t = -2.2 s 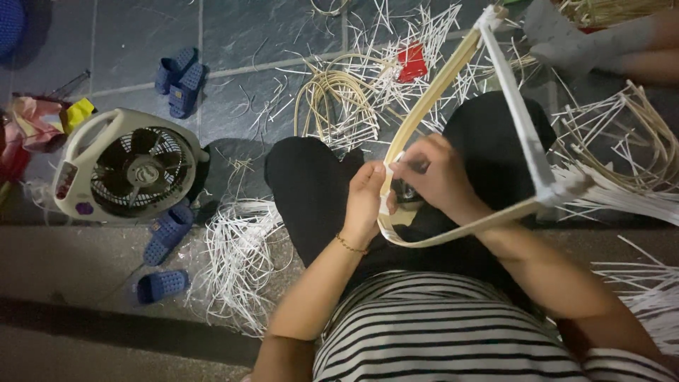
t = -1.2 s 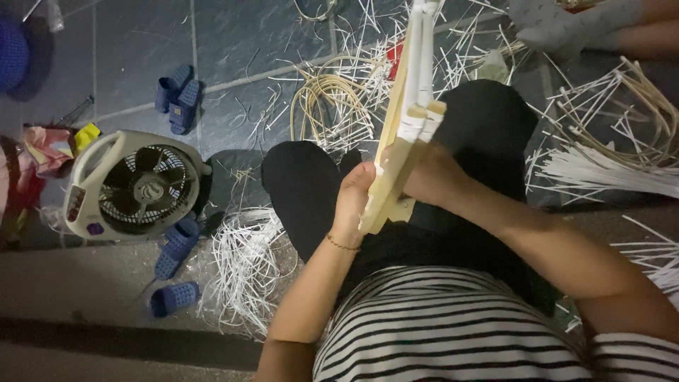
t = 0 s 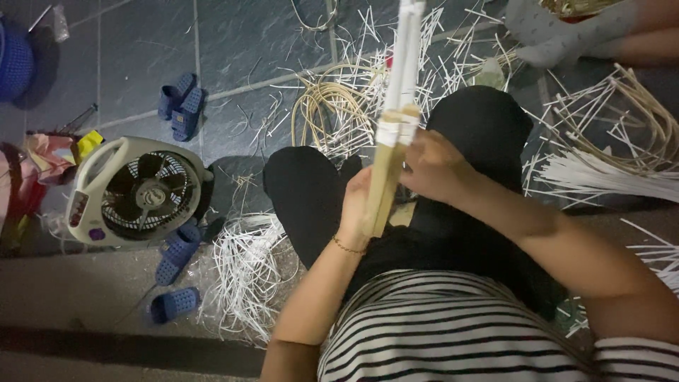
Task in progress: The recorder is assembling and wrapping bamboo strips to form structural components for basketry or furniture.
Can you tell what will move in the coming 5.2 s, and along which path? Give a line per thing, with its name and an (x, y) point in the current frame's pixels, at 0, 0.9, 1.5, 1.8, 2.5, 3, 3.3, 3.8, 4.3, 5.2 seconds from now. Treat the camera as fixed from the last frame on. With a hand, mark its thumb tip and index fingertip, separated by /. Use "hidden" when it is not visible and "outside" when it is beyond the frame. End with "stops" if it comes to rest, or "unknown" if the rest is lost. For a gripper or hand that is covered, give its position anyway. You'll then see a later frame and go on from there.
U-shaped bamboo frame with white bindings and crossbar: (395, 127) (413, 131) (384, 127) (406, 125) (366, 112) (405, 139) (383, 97) (386, 114) (386, 109) (384, 107)
green-handled scissors: (571, 316) (571, 316) (571, 316) (571, 316) (571, 316) (571, 316) (571, 316) (571, 316) (539, 292) (483, 262)
left hand: (382, 171)/(391, 171) (383, 171)/(394, 167) (384, 175)/(393, 177) (376, 167)/(391, 171) (373, 157)/(391, 163) (389, 168)/(400, 165) (400, 164)/(410, 160) (420, 162)/(429, 156) (419, 149)/(428, 152) (416, 150)/(425, 151)
right hand: (393, 167)/(390, 149) (398, 166)/(394, 147) (396, 165)/(392, 146) (396, 178)/(393, 165) (410, 186)/(413, 182) (418, 203)/(426, 202) (528, 235)/(534, 224) (559, 300)/(569, 267) (513, 275)/(544, 241) (473, 259)/(496, 214)

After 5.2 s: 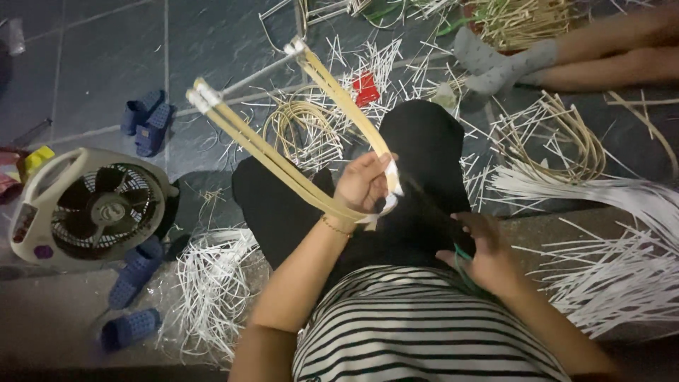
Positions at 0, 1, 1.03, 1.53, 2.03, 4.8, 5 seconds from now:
U-shaped bamboo frame with white bindings and crossbar: (355, 119) (350, 137) (350, 138) outside hidden hidden hidden
pair of bamboo arches with white crossbars: (299, 104) (299, 104) (299, 104) (299, 104) (299, 104) (285, 112) (275, 83)
left hand: (384, 157)/(393, 159) (359, 165)/(361, 160) (360, 166)/(361, 159) (321, 201)/(300, 178) (257, 238)/(255, 234) (301, 167)/(300, 171) (288, 152)/(290, 156)
right hand: (438, 257)/(455, 215) (487, 257)/(492, 250) (484, 243)/(491, 239) (431, 48)/(436, 50) (405, 169)/(395, 140) unknown

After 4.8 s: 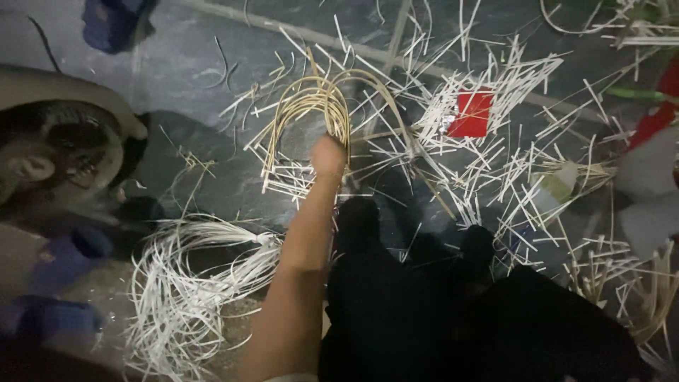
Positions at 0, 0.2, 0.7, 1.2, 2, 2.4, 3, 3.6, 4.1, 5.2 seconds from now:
pair of bamboo arches with white crossbars: (363, 74) (387, 50) (524, 246) (549, 259) (549, 268) (557, 272) (551, 273) (552, 271) (556, 272) (554, 278)
left hand: (337, 144)/(334, 146) (340, 144)/(338, 148) (386, 345)/(376, 330) (389, 366)/(396, 340) (391, 360)/(399, 336) (390, 367)/(399, 347) (394, 369)/(403, 351) (394, 357)/(402, 344) (390, 360)/(400, 345) outside/(391, 372)

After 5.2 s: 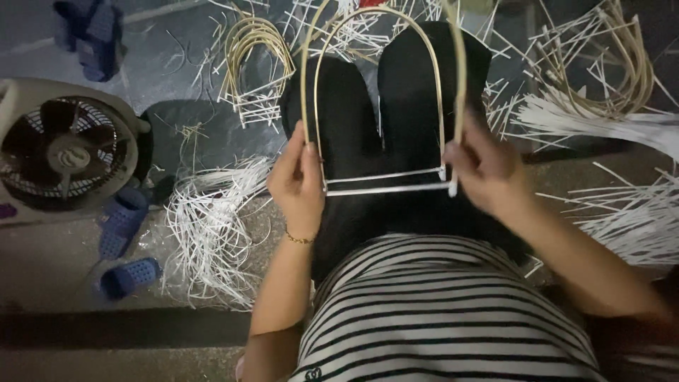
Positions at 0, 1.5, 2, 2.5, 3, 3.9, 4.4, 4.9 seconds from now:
pair of bamboo arches with white crossbars: (380, 11) (383, 12) (387, 21) (387, 22) (387, 22) (366, 109) (356, 111) (360, 107)
left hand: (313, 147)/(304, 124) (324, 141)/(319, 123) (323, 139)/(319, 121) (322, 138)/(318, 120) (323, 138)/(319, 121) (305, 142)/(297, 125) (299, 149)/(296, 134) (293, 142)/(294, 135)
right hand: (451, 149)/(466, 101) (449, 137)/(450, 102) (446, 137)/(447, 102) (446, 143)/(449, 107) (443, 145)/(445, 106) (436, 152)/(438, 129) (423, 155)/(423, 136) (431, 148)/(433, 128)

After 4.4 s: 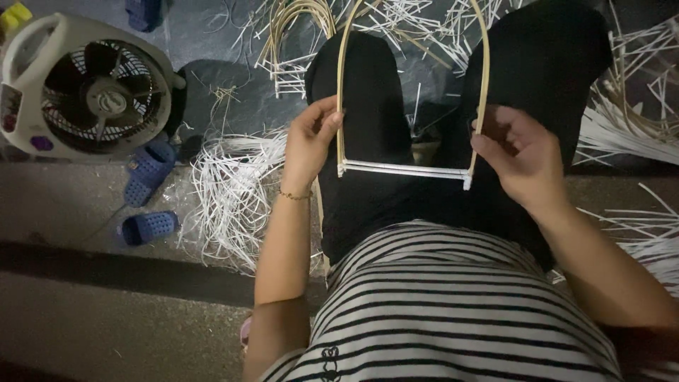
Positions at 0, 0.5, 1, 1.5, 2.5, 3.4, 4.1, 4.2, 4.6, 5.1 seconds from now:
pair of bamboo arches with white crossbars: (411, 85) (417, 81) (414, 40) (419, 71) (426, 67) (351, 127) (456, 86) (455, 87) (431, 87) (422, 79)
long white binding strip: hidden hidden hidden hidden hidden outside (650, 109) (639, 96) outside (510, 61)
left hand: (342, 116)/(341, 101) (340, 108)/(341, 101) (342, 88)/(339, 67) (355, 99)/(349, 76) (396, 82)/(397, 54) (295, 123)/(297, 105) (401, 96)/(407, 67) (410, 98)/(416, 64) (388, 102)/(392, 69) (386, 94)/(388, 61)
right hand: (475, 141)/(478, 121) (485, 135)/(490, 115) (472, 101)/(480, 77) (475, 106)/(486, 76) (444, 84)/(465, 62) outside (571, 16)/(560, 12) (486, 20)/(477, 15) outside unknown

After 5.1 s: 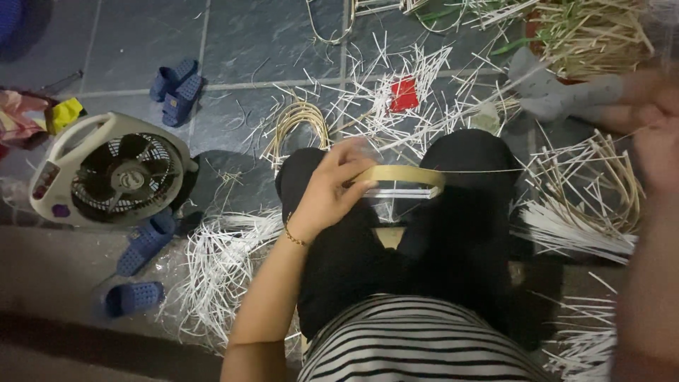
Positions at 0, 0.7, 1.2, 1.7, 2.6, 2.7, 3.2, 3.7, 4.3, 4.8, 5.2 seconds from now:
pair of bamboo arches with white crossbars: (399, 176) (384, 180) (396, 183) (406, 184) (394, 174) (387, 181) (407, 182) (397, 176) (409, 185) (404, 178) (407, 183)
long white binding strip: (460, 169) (452, 257) (418, 109) (390, 148) (443, 244) (475, 182) (440, 119) (386, 184) (442, 136) (393, 185) (440, 179)
left hand: (373, 185)/(374, 162) (371, 190)/(378, 168) (383, 185)/(387, 171) (385, 192)/(386, 169) (384, 183)/(388, 168) (385, 190)/(389, 172) (381, 194)/(393, 173) (383, 187)/(392, 171) (387, 197)/(396, 173) (392, 187)/(397, 171) (394, 198)/(398, 172)

